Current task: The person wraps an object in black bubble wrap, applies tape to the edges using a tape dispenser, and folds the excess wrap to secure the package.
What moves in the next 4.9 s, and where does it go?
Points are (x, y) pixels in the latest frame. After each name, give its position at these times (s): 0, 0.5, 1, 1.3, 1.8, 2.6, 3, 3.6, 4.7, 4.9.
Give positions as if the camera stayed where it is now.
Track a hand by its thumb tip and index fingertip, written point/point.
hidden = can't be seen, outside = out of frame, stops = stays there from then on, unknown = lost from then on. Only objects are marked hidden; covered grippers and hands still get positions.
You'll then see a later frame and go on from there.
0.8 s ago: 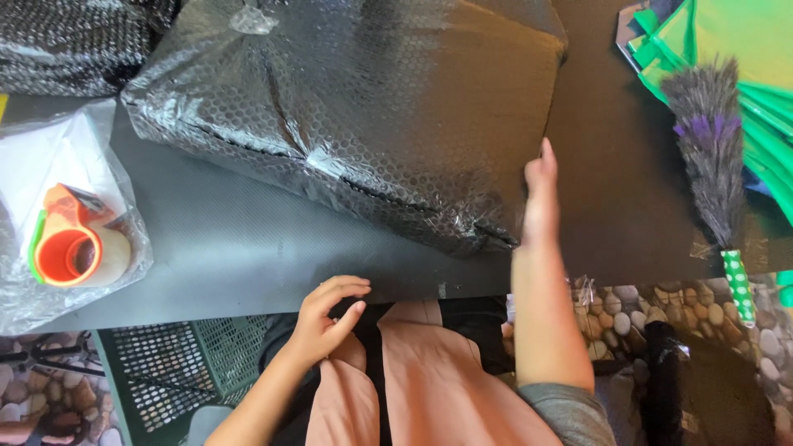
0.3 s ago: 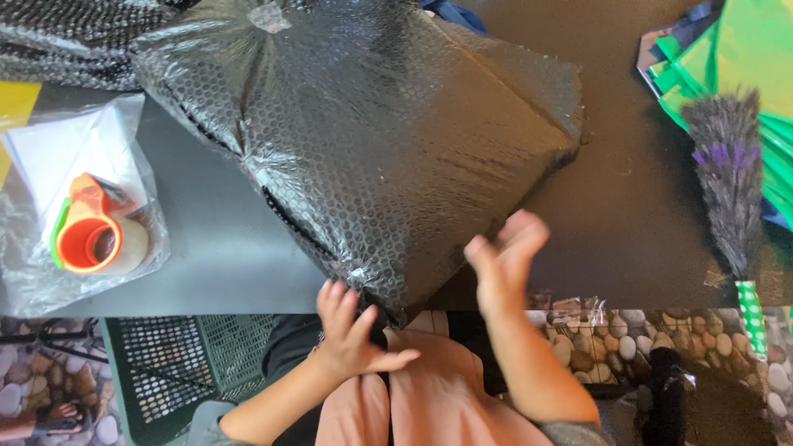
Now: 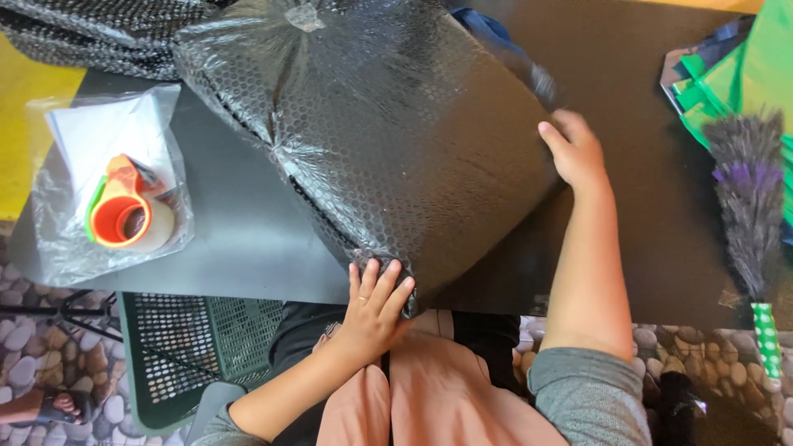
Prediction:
black bubble-wrapped package: (372, 130) (403, 135) (406, 157) (397, 152) (371, 133) (385, 162) (394, 168) (391, 162) (396, 174) (396, 176)
left hand: (415, 311)/(412, 280) (347, 292)/(348, 266) (301, 263)/(226, 214) (347, 300)/(301, 243) (237, 218)/(181, 169) (330, 296)/(293, 235) (343, 265)/(352, 254) (328, 285)/(353, 280) (360, 301)/(366, 302) (364, 305)/(369, 306)
right hand: (544, 123)/(560, 115) (550, 190)/(554, 196) (385, 345)/(364, 317) (595, 144)/(604, 126) (564, 125)/(586, 115) (554, 299)/(573, 264) (430, 335)/(422, 326) (460, 177)/(460, 175) (494, 291)/(494, 282) (500, 282)/(506, 273)

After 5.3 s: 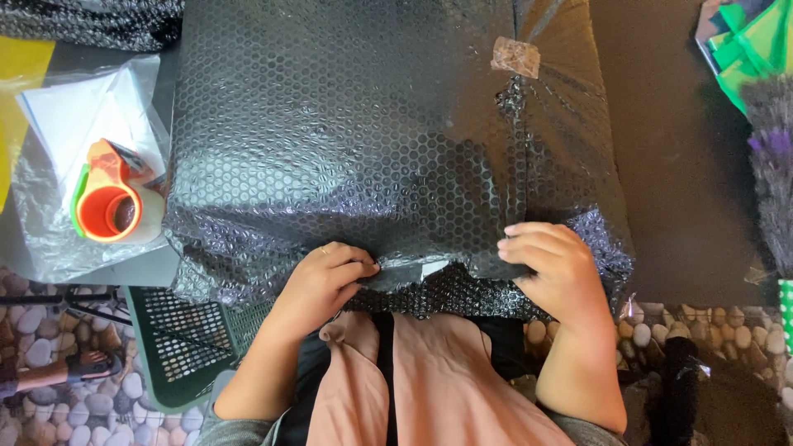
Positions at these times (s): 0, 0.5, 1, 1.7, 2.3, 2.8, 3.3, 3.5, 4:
black bubble-wrapped package: (394, 134) (391, 133) (395, 131) (391, 115) (395, 110) (394, 112) (394, 109) (397, 112) (409, 119)
left hand: (361, 274)/(371, 272) (372, 245)/(378, 227) (349, 289)/(372, 251) (353, 209)/(364, 201) (364, 185)/(360, 167) (405, 250)/(400, 218) (384, 209)/(382, 174) (393, 211)/(385, 172) (407, 198)/(392, 165)
right hand: (512, 254)/(502, 258) (434, 268)/(417, 254) (385, 276)/(393, 212) (413, 256)/(411, 218) (384, 232)/(384, 209) (396, 220)/(391, 179) (416, 231)/(412, 201) (498, 287)/(502, 272) (645, 318)/(620, 312)

